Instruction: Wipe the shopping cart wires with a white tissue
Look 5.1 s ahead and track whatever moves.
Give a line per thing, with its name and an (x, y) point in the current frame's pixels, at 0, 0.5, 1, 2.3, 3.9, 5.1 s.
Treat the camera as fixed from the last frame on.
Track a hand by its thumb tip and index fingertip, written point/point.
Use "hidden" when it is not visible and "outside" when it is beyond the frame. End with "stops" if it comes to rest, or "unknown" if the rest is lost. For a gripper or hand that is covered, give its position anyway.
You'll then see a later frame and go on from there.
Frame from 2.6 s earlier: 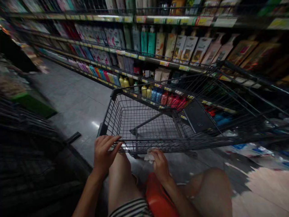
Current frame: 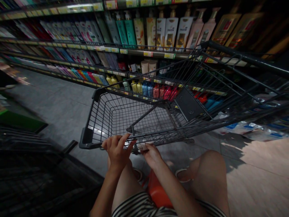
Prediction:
white tissue: (144, 147) (156, 150) (156, 144) hidden hidden (179, 137)
left hand: (133, 138)/(130, 134) (145, 140)/(141, 130) (144, 137)/(143, 131) (149, 136)/(142, 129) (154, 133)/(150, 130) (175, 127)/(171, 124)
right hand: (143, 143)/(145, 143) (155, 150)/(156, 148) (155, 143)/(158, 142) unknown

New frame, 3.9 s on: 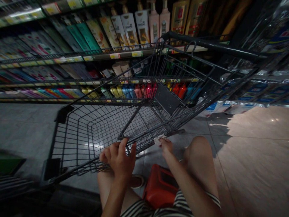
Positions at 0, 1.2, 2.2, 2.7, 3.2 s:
white tissue: hidden (165, 135) (169, 133) (172, 130) (178, 133)
left hand: (132, 142)/(127, 140) (150, 131)/(145, 128) (150, 130)/(145, 128) (151, 130)/(146, 128) (157, 130)/(157, 121)

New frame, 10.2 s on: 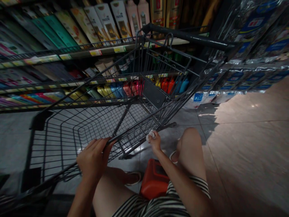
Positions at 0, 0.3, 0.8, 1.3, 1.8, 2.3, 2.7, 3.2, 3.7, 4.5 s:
white tissue: (151, 135) (151, 138) (148, 139) (145, 140) (145, 141) (155, 134) (154, 136) (137, 147) (138, 150) hidden
left hand: (114, 141)/(110, 141) (117, 141)/(114, 138) (118, 140)/(115, 140) (119, 140)/(114, 142) (109, 147)/(106, 144) (98, 154)/(94, 155) (98, 154)/(96, 156) (99, 154)/(95, 157) (98, 156)/(95, 152) (83, 163)/(80, 164)

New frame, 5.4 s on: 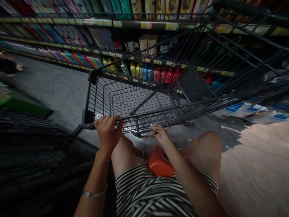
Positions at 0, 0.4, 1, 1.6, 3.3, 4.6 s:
white tissue: (154, 128) (166, 125) (158, 128) (156, 131) (153, 130) hidden
left hand: (122, 119)/(120, 120) (122, 119)/(122, 115) (135, 120)/(138, 113) (135, 119)/(138, 114) (141, 120)/(139, 112) (142, 119)/(141, 113)
right hand: (154, 128)/(155, 126) (167, 126)/(168, 124) (155, 125)/(157, 127) (153, 129)/(155, 130) (151, 131)/(154, 130) unknown

